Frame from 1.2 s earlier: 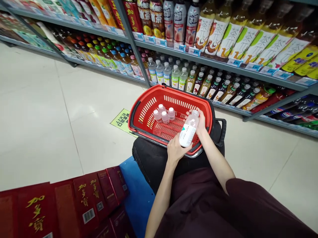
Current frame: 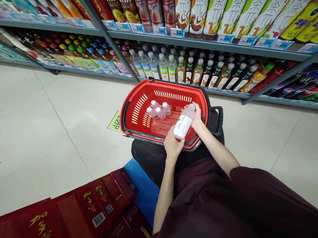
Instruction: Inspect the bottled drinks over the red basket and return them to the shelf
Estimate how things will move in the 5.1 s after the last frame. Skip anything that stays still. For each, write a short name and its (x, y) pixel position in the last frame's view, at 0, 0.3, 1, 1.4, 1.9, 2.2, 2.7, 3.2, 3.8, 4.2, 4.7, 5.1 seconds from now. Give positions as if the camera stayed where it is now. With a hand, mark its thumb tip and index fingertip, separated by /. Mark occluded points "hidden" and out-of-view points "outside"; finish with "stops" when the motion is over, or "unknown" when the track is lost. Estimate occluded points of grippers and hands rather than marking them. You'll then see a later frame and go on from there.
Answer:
pale pink drink bottle with white label and green V: (184, 121) (185, 120) (184, 122) (188, 125) (190, 126) (189, 126) (184, 123) (185, 123) (184, 123) (185, 122) (184, 124) (184, 127)
left hand: (181, 137)/(174, 125) (180, 136)/(176, 125) (187, 136)/(174, 126) (191, 140)/(178, 132) (191, 141)/(180, 131) (192, 141)/(180, 128) (189, 137)/(175, 124) (190, 138)/(175, 124) (190, 138)/(175, 125) (190, 138)/(175, 125) (188, 140)/(175, 127) (184, 141)/(178, 129)
right hand: (193, 101)/(188, 106) (193, 101)/(189, 107) (184, 105)/(182, 104) (194, 105)/(188, 107) (195, 107)/(191, 110) (192, 107)/(189, 110) (182, 107)/(181, 108) (181, 106)/(181, 108) (185, 107)/(182, 105) (185, 107)/(182, 106) (186, 107)/(180, 104) (188, 104)/(187, 110)

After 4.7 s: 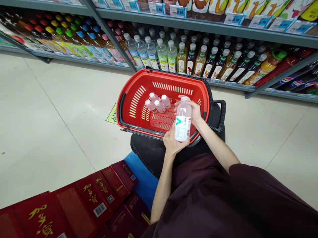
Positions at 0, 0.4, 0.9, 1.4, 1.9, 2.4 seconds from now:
left hand: (187, 136)/(174, 122) (183, 138)/(177, 124) (186, 133)/(176, 123) (180, 134)/(176, 126) (183, 132)/(170, 129) (185, 132)/(172, 121)
right hand: (186, 101)/(179, 98) (188, 98)/(187, 104) (187, 100)/(187, 104) (185, 102)/(184, 104) (187, 102)/(181, 101) (184, 100)/(180, 98)

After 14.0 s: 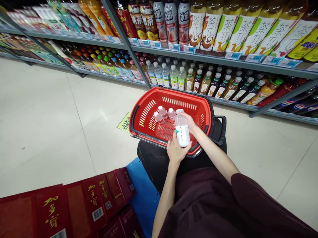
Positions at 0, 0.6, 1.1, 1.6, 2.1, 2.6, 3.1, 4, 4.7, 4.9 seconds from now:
left hand: (189, 141)/(174, 130) (189, 141)/(175, 131) (189, 141)/(175, 130) (190, 141)/(174, 131) (189, 141)/(174, 130) (189, 141)/(174, 131) (189, 141)/(174, 130) (182, 141)/(176, 132) (188, 144)/(175, 132) (188, 143)/(174, 130)
right hand: (179, 113)/(175, 115) (179, 112)/(175, 116) (179, 113)/(175, 114) (179, 113)/(175, 114) (179, 112)/(175, 114) (181, 112)/(174, 114) (183, 113)/(175, 114) (187, 111)/(179, 112) (180, 115)/(174, 112) (182, 112)/(177, 108)

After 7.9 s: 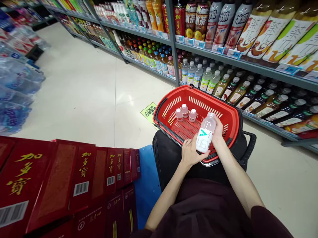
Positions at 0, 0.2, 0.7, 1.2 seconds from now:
left hand: (208, 151)/(198, 133) (204, 147)/(197, 133) stops

